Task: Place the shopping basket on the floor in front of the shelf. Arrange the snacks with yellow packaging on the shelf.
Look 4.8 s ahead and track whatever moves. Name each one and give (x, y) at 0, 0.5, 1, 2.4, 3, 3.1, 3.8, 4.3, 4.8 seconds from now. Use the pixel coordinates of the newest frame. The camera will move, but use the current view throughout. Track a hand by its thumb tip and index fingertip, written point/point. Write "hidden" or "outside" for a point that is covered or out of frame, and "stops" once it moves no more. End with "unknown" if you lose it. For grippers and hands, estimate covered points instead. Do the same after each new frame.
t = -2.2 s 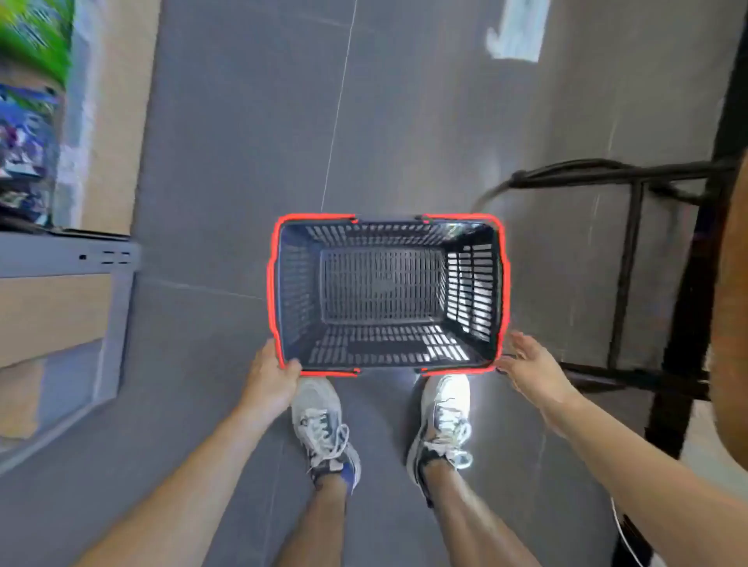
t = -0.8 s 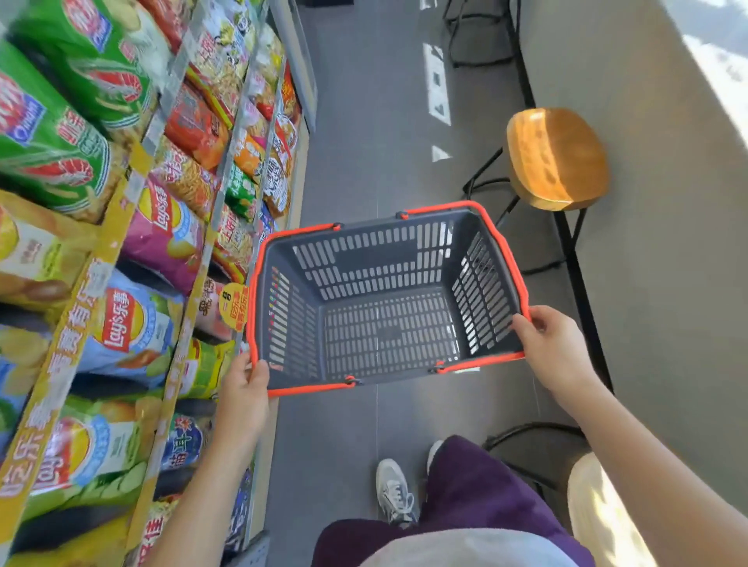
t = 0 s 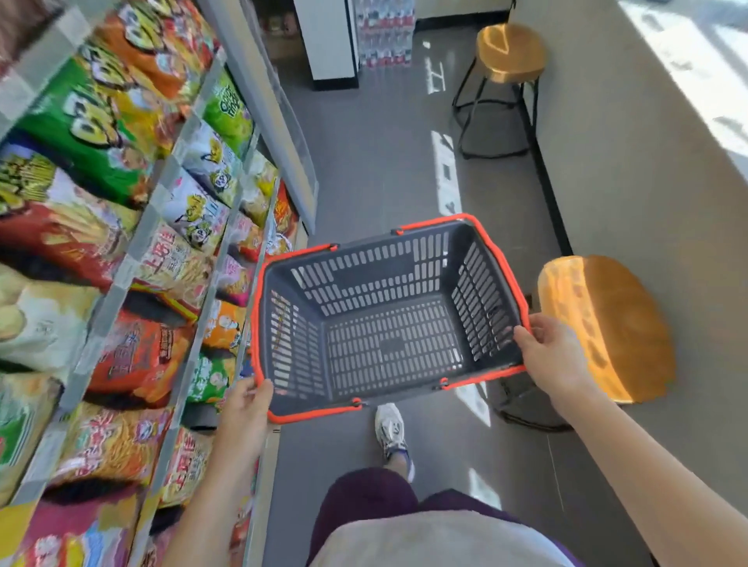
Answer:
black shopping basket with red handles: (387, 321) (377, 177) (354, 126) (331, 251) (324, 247) (324, 247) (324, 247) hidden hidden
left hand: (267, 378)/(273, 376) (305, 240)/(302, 225) (323, 187)/(314, 182) (353, 288)/(346, 290) (338, 280)/(332, 286) (334, 264)/(330, 262) outside outside outside
right hand: (515, 325)/(508, 326) (470, 158)/(461, 156) (417, 91)/(408, 86) (352, 215)/(344, 221) (338, 204)/(333, 206) (334, 186)/(330, 190) outside outside outside

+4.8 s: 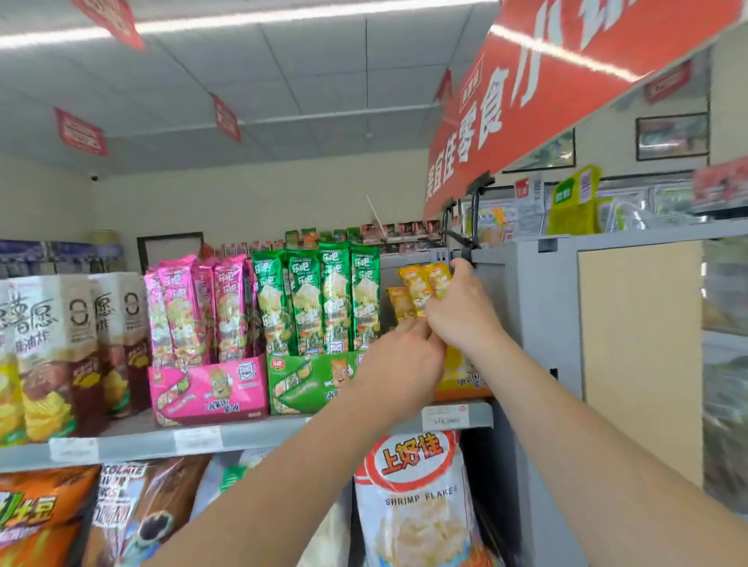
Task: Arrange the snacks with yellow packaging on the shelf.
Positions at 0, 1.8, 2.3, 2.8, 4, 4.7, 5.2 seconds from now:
long yellow snack packet: (442, 284) (433, 483) (450, 473) (451, 447) (396, 424) (377, 425) (380, 431)
left hand: (430, 354)/(431, 337) (389, 330)/(400, 340) (418, 355)/(412, 358) (479, 428)/(463, 396) (423, 430)/(423, 426) (381, 404)/(399, 398) (372, 402)/(418, 423)

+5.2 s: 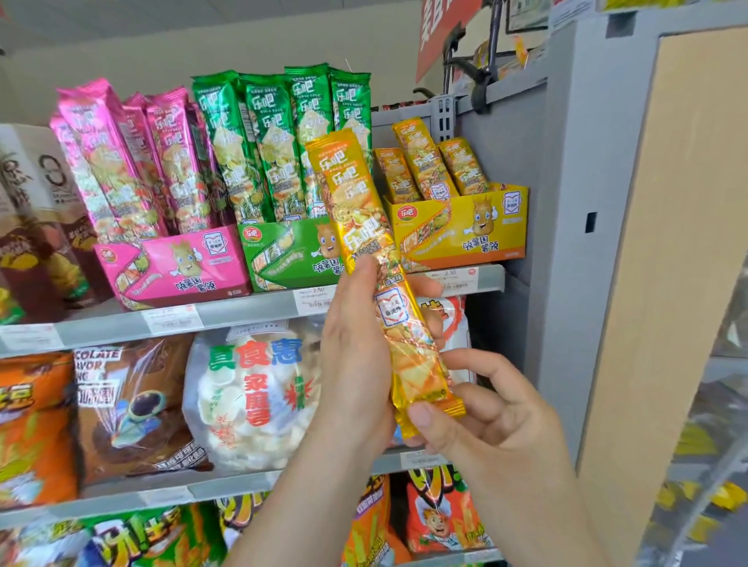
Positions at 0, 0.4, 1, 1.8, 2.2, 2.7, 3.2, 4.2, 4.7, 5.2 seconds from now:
long yellow snack packet: (383, 281) (369, 307) (483, 234) (492, 164) (408, 88) (366, 127) (318, 55) (480, 131) (465, 132) (458, 144)
long yellow snack packet: (465, 168) (465, 168) hidden hidden hidden (447, 181) (437, 51) (556, 193) (545, 268) (524, 257)
left hand: (370, 258)/(424, 283) (327, 202)/(363, 219) (473, 191)/(435, 237) (471, 134)/(470, 130) (424, 131)/(385, 62) (390, 156)/(362, 93) (366, 127)/(330, 80) (476, 162)/(444, 135) (475, 122)/(450, 134) (449, 129)/(423, 139)
right hand: (410, 431)/(432, 363) (372, 443)/(400, 338) (482, 294)/(500, 254) (494, 213)/(500, 172) (454, 139)/(450, 127) (442, 172)/(455, 175) (428, 73)/(449, 31) (533, 201)/(544, 158) (528, 277)/(520, 231) (501, 274)/(502, 224)

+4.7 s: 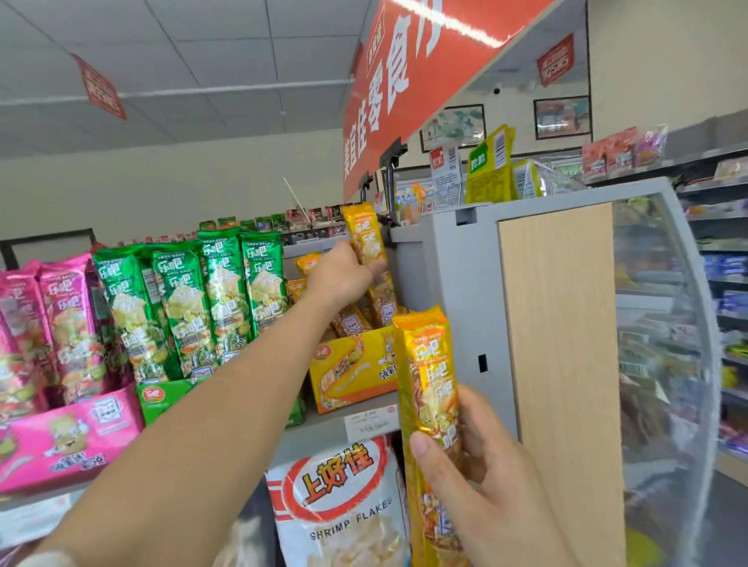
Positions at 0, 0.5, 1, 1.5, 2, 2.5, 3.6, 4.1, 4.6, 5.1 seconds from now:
long yellow snack packet: (432, 444) (411, 443) (418, 450) (432, 447) (399, 472) (352, 451) (300, 436) (341, 433) (307, 416) (331, 414)
left hand: (384, 257)/(365, 266) (364, 261)/(342, 269) (357, 286)/(368, 273) (332, 342)/(368, 327) (332, 328)/(353, 334) (274, 306)/(302, 318) (275, 496)/(293, 460) (333, 436)/(363, 414) (296, 383)/(343, 409) (308, 366)/(356, 401)
right hand: (421, 451)/(418, 385) (394, 453)/(397, 385) (387, 420)/(406, 366) (418, 422)/(425, 370) (376, 443)/(355, 413) (345, 543)/(316, 528) outside/(305, 551) outside/(435, 525) outside/(385, 520) outside/(379, 505)

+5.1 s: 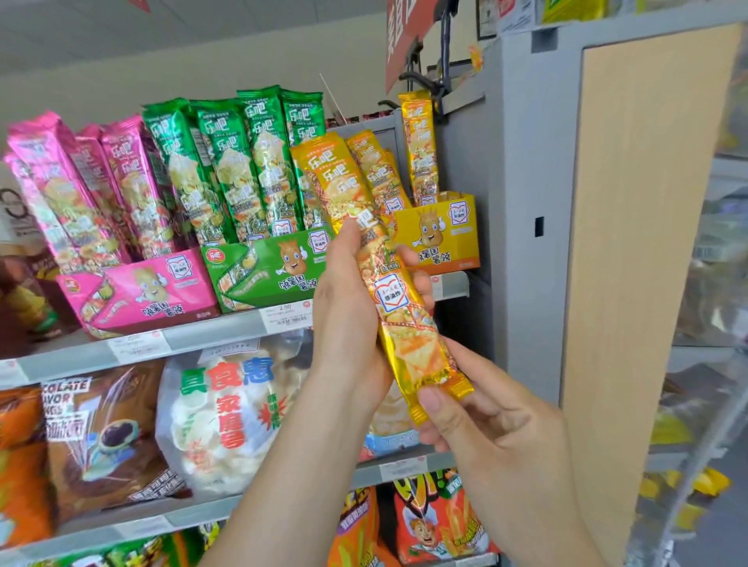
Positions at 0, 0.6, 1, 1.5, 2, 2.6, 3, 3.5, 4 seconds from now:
long yellow snack packet: (380, 275) (365, 247) (369, 222) (358, 107) (393, 35) (428, 148) (430, 136) stops
long yellow snack packet: (380, 174) (380, 174) (380, 174) (380, 174) (380, 174) (380, 174) (380, 174) (377, 137) outside
left hand: (359, 218)/(408, 246) (342, 186)/(374, 190) (343, 150)/(331, 109) (342, 25)/outside outside (434, 130)/(413, 96) (390, 134)/(394, 93) (421, 182)/(398, 181) (410, 96)/(407, 18)
right hand: (423, 405)/(427, 335) (396, 382)/(415, 329) (426, 351)/(432, 313) (381, 224)/(410, 210) (389, 191)/(398, 184) (386, 194)/(404, 205) (366, 206)/(414, 177) (384, 230)/(416, 217) (396, 212)/(445, 132)

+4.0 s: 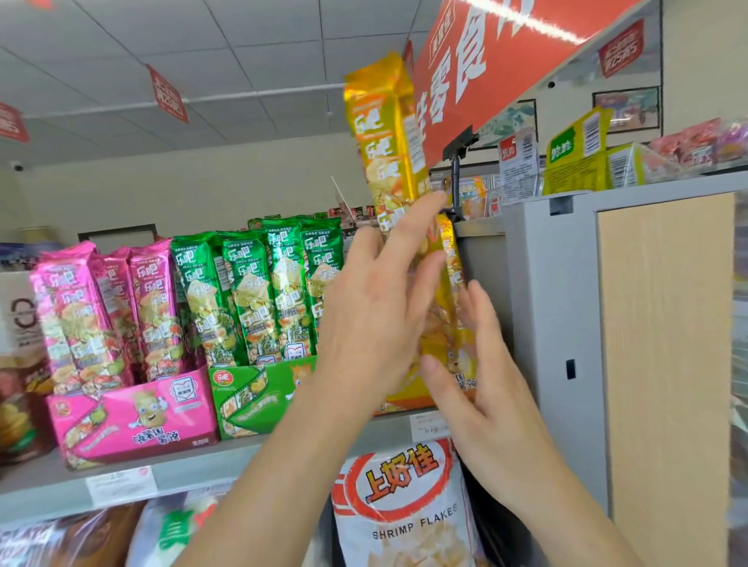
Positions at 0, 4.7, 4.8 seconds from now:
long yellow snack packet: (403, 216) (468, 466) (497, 412)
left hand: (439, 249)/(438, 187) (375, 277)/(380, 306) (386, 234)/(393, 264)
right hand: (424, 354)/(470, 275) (396, 566)/(449, 468) (386, 513)/(446, 418)

